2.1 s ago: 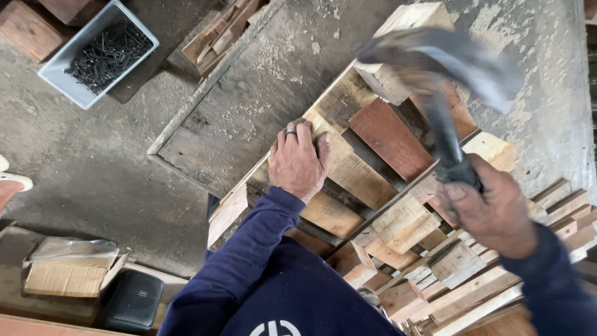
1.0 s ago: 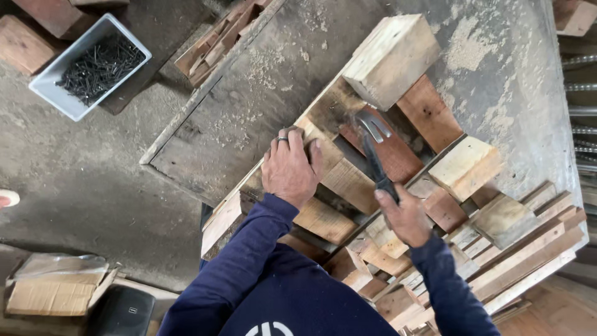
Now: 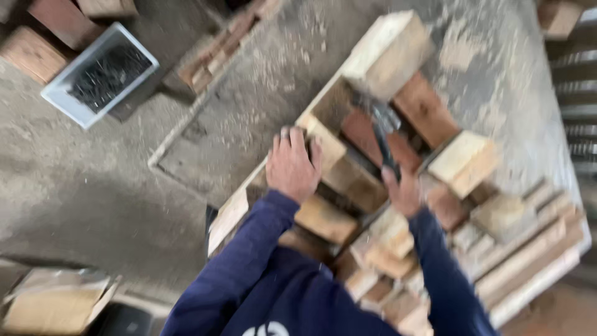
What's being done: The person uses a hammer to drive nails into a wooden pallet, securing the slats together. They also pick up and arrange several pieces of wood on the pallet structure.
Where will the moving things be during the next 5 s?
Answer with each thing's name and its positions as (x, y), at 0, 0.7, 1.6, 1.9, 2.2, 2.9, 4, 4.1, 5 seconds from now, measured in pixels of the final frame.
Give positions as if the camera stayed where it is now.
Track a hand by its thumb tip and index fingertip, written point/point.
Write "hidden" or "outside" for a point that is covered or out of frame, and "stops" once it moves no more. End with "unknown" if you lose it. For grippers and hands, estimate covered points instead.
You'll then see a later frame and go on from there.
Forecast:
claw hammer with black grip: (383, 140) (377, 130) (359, 153) (347, 156) (352, 206) (368, 319) (384, 289) stops
wooden pallet: (392, 215) (392, 215) (392, 215) (392, 215) (392, 215) (392, 215) (392, 215) (392, 215) (355, 172)
left hand: (317, 145)/(303, 139) (317, 142)/(305, 135) (321, 140)/(309, 135) (324, 140)/(309, 133) (307, 128)/(298, 115) (352, 275)/(361, 249) (301, 264)/(298, 249) (263, 246)/(253, 238) (193, 243)/(181, 234)
right hand: (384, 180)/(389, 175) (386, 174)/(387, 180) (358, 193)/(360, 183) (343, 190)/(342, 188) (336, 251)/(333, 245) (349, 332)/(346, 333) (306, 298)/(326, 285) (302, 296)/(325, 281) (331, 275)/(349, 266)

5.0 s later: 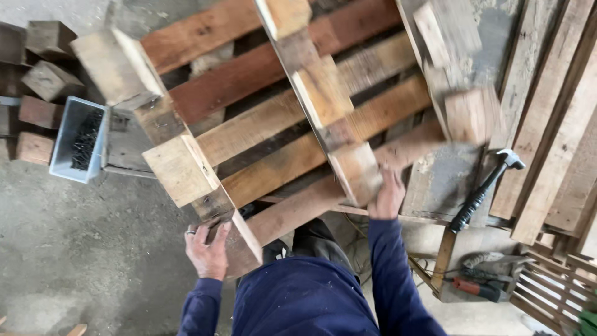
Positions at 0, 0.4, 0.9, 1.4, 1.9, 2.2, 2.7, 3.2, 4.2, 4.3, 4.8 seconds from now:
wooden pallet: (312, 98) (321, 65) (315, 106) (307, 128) (314, 124) (319, 122) (317, 132) (317, 120) (317, 130) (315, 131) (313, 151)
left hand: (227, 224)/(216, 224) (360, 214)/(331, 175) (241, 145)/(220, 132) (218, 186)/(223, 149) (227, 217)/(236, 176) (230, 205)/(234, 168) (234, 200)/(214, 174) (185, 167)/(185, 189) (195, 156)/(196, 163) (193, 153)/(193, 160) (194, 157)/(197, 153)
right hand: (379, 191)/(382, 168) (424, 61)/(438, 52) (281, 175)/(302, 151) (299, 194)/(308, 156) (309, 217)/(315, 184) (306, 216)/(315, 182) (368, 213)/(388, 198) (391, 196)/(394, 197) (402, 195)/(403, 192) (402, 193)/(403, 189) (400, 197)/(402, 198)

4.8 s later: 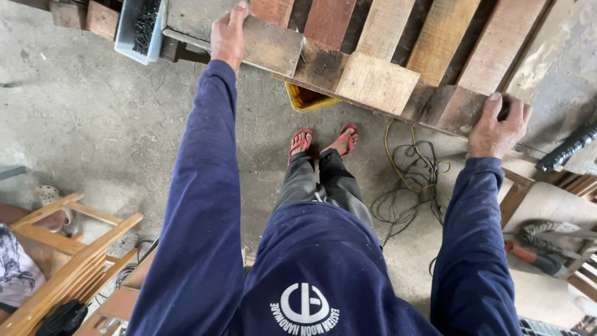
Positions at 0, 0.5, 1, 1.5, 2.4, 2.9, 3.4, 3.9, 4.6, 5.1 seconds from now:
wooden pallet: (387, 33) (380, 42) (375, 45) (373, 44) (389, 6) (389, 6) (389, 6) (389, 6) hidden hidden
left hand: (242, 4)/(248, 10) (239, 0)/(243, 12) outside/(243, 9) (232, 12)/(239, 24) (208, 6)/outside (332, 223)/(332, 217) (354, 231)/(347, 227) (402, 122)/(399, 122) (421, 62)/(416, 43) (454, 33)/(443, 30)
right hand: (497, 98)/(499, 102) (496, 103)/(496, 109) (497, 104)/(493, 110) (494, 109)/(498, 110) (500, 104)/(520, 101) (359, 232)/(361, 231) (385, 243)/(378, 248) (435, 113)/(437, 110) (442, 96)/(442, 91) (423, 108)/(427, 100)

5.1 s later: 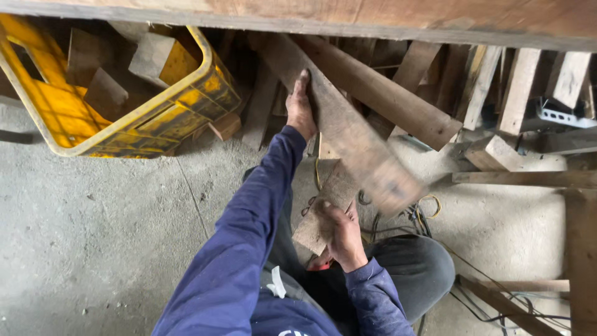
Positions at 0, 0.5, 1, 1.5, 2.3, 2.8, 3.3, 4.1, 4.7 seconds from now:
bundle of wooden slats: (345, 126) (333, 158) (307, 181) (318, 175) (431, 189) (391, 178) (379, 176) (393, 189) (383, 183)
pale wooden slat: (358, 128) (358, 128) (358, 128) (358, 128) (376, 124) (336, 188) (362, 177) (377, 189) (370, 183)
gray weathered slat: hidden hidden hidden hidden hidden hidden hidden (334, 96) (330, 152)
left hand: (304, 74)/(306, 81) (291, 89)/(306, 93) (283, 116)/(320, 113) (291, 90)/(315, 97) (371, 151)/(369, 150) (313, 262)/(318, 251) (340, 203)/(317, 196) (336, 131)/(338, 122) (317, 162)/(322, 164)
right hand: (329, 209)/(334, 190) (360, 250)/(359, 230) (316, 224)/(323, 195) (330, 189)/(314, 175) (446, 227)/(403, 204) (382, 217)/(361, 207) (364, 228)/(334, 204) (382, 234)/(349, 213) (371, 233)/(350, 211)

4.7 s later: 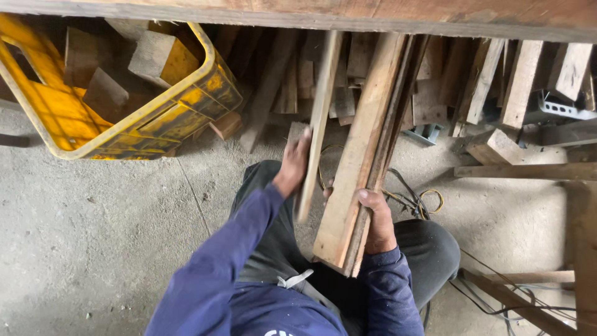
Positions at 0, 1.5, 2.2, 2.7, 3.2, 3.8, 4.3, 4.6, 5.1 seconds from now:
bundle of wooden slats: (373, 149) (412, 165) (405, 170) (390, 171) (393, 170) (386, 192) (366, 191) (371, 193) (374, 198)
pale wooden slat: (361, 149) (417, 94) (411, 97) (409, 84) (414, 86) hidden hidden hidden hidden
gray weathered slat: (318, 126) (408, 170) (401, 170) (380, 171) (379, 169) (372, 188) (350, 187) (354, 188) (360, 194)
dark brown slat: (269, 93) (271, 104) (367, 81) hidden hidden hidden hidden hidden hidden
reddish slat with dark stains: hidden hidden hidden hidden hidden (310, 148) (337, 191) (342, 192) (352, 189)
left hand: (306, 136)/(310, 139) (265, 152)/(261, 140) (342, 90)/(324, 59) outside (313, 32)/(317, 31) (305, 192)/(297, 167) (350, 238)/(343, 210) (363, 240)/(352, 195) (365, 244)/(349, 192)
right hand: (362, 197)/(340, 179) (409, 207)/(377, 189) (399, 210)/(379, 192) (384, 201)/(359, 192) (379, 199)/(355, 192) (355, 233)/(385, 196) (368, 227)/(388, 191) (383, 222)/(388, 189) (384, 226)/(387, 196)

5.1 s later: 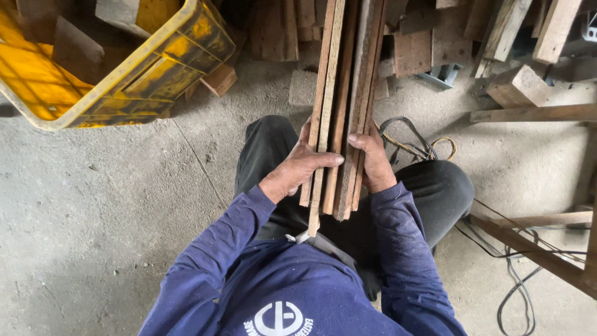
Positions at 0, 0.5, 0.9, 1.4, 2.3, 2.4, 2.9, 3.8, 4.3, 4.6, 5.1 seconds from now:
bundle of wooden slats: (341, 112) (346, 114) (348, 105) (424, 70) hidden hidden hidden hidden hidden hidden hidden
reddish slat with dark stains: (317, 107) (329, 103) (355, 62) (430, 43) hidden hidden hidden hidden hidden hidden hidden
left hand: (338, 160)/(317, 115) (342, 167)/(325, 117) (351, 184)/(326, 121) (352, 198)/(341, 125) unknown
right hand: (356, 138)/(357, 113) (355, 145)/(353, 118) (356, 156)/(346, 119) (371, 176)/(368, 139) unknown

